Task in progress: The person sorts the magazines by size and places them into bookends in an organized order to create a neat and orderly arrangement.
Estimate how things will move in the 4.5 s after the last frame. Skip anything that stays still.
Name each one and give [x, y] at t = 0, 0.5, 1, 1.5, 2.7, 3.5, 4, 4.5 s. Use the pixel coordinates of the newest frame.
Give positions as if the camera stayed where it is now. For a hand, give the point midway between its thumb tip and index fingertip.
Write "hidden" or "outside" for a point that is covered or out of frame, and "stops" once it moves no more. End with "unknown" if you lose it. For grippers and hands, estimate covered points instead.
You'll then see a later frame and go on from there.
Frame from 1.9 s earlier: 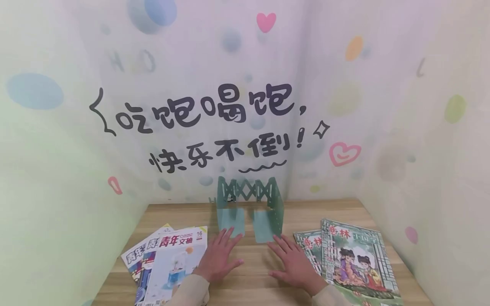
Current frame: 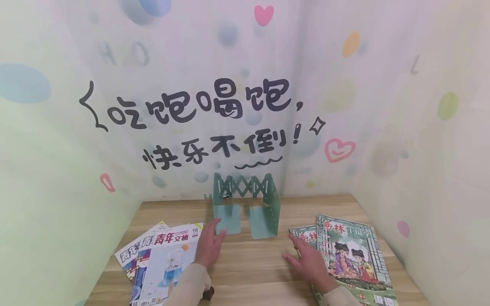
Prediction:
left hand: [222, 223] [219, 221] [215, 219] [213, 214] [212, 206] stops
right hand: [285, 243] [293, 241] [299, 237] [308, 236] [316, 243] [319, 246] [322, 246] [326, 244]

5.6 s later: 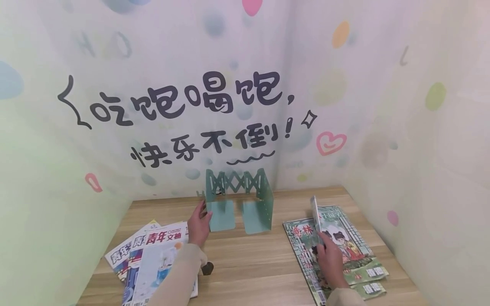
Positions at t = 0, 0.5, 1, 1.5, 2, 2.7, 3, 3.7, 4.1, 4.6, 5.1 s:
green illustrated magazine: [341, 241] [338, 238] [337, 238] [338, 238] [328, 230] [314, 217] [313, 215] [305, 216] [303, 216] [304, 212] [304, 202]
right hand: [319, 236] [319, 238] [316, 236] [317, 236] [319, 233] [317, 230] [316, 228] [312, 228] [312, 227] [313, 227] [312, 217]

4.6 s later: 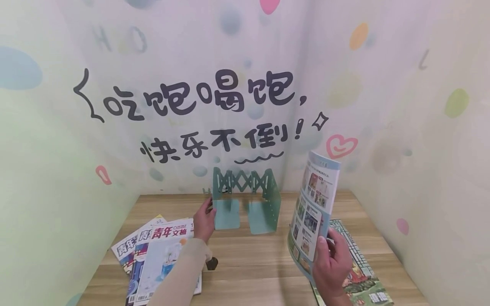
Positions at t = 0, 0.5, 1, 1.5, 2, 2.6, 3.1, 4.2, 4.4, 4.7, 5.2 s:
green illustrated magazine: [313, 215] [313, 206] [307, 199] [288, 197] [281, 201] [272, 202] [273, 202] [268, 200] [267, 200] [267, 202] [266, 205]
right hand: [322, 231] [322, 221] [317, 214] [301, 212] [292, 214] [283, 213] [284, 215] [281, 214] [281, 214] [278, 216] [274, 221]

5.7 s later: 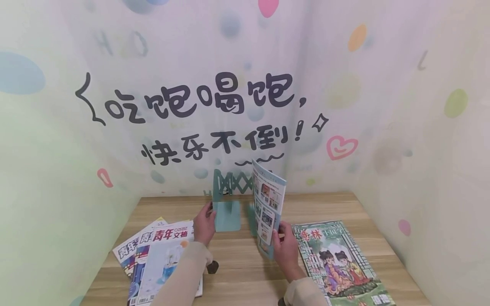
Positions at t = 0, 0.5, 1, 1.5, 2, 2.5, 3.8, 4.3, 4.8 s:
green illustrated magazine: [268, 208] [269, 209] [270, 209] [270, 206] [268, 202] [262, 201] [257, 196] [255, 192] [256, 192]
right hand: [274, 225] [274, 225] [273, 223] [272, 220] [270, 215] [266, 217] [260, 222] stops

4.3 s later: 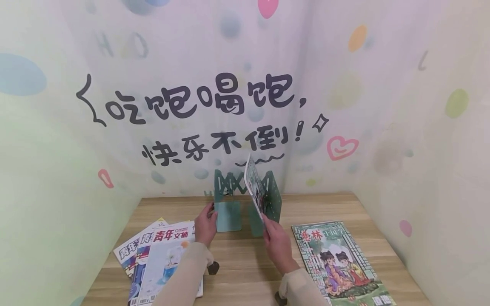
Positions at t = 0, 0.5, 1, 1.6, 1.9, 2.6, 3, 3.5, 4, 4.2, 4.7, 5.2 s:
right hand: [262, 221] [262, 221] [261, 222] [258, 224] [258, 225] [259, 225] [265, 228] [272, 232] [278, 234] [283, 234] [295, 237] [301, 243]

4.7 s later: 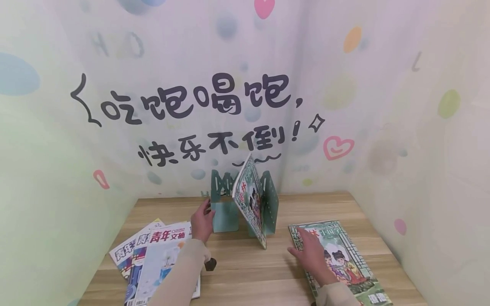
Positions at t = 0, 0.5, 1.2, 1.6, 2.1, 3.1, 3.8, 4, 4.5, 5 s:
green illustrated magazine: [334, 263] [334, 263] [334, 263] [334, 263] [334, 263] [335, 261] [337, 261] [337, 261] [336, 256] [333, 253]
right hand: [292, 237] [298, 242] [298, 249] [299, 249] [300, 249] [303, 250] [304, 242] [306, 242] [305, 239] [305, 236]

